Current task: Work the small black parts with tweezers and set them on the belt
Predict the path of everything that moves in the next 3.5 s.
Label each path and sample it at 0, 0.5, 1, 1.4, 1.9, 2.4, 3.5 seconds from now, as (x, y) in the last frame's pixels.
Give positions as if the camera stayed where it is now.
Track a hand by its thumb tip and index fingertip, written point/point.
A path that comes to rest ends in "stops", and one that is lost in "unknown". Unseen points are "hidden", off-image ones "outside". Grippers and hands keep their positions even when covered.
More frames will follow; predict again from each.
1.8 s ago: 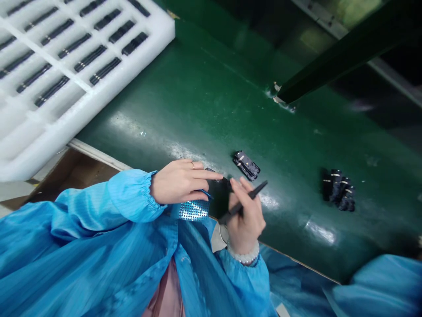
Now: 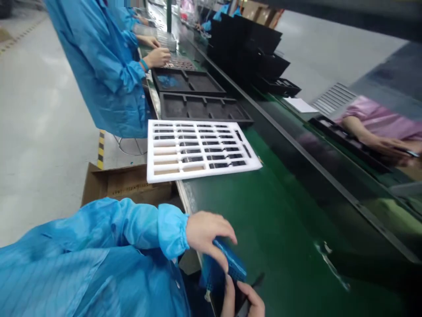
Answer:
blue dotted film sheet: (222, 267) (228, 276) (234, 285) outside outside outside (226, 305)
small black plastic part: hidden hidden (166, 133) (243, 229) (256, 279) (266, 288) (266, 288)
left hand: (228, 261)/(234, 239) (168, 131)/(165, 135) (166, 135)/(167, 129) (238, 232)/(244, 226) (247, 273)/(244, 270) outside (244, 306)/(243, 305)

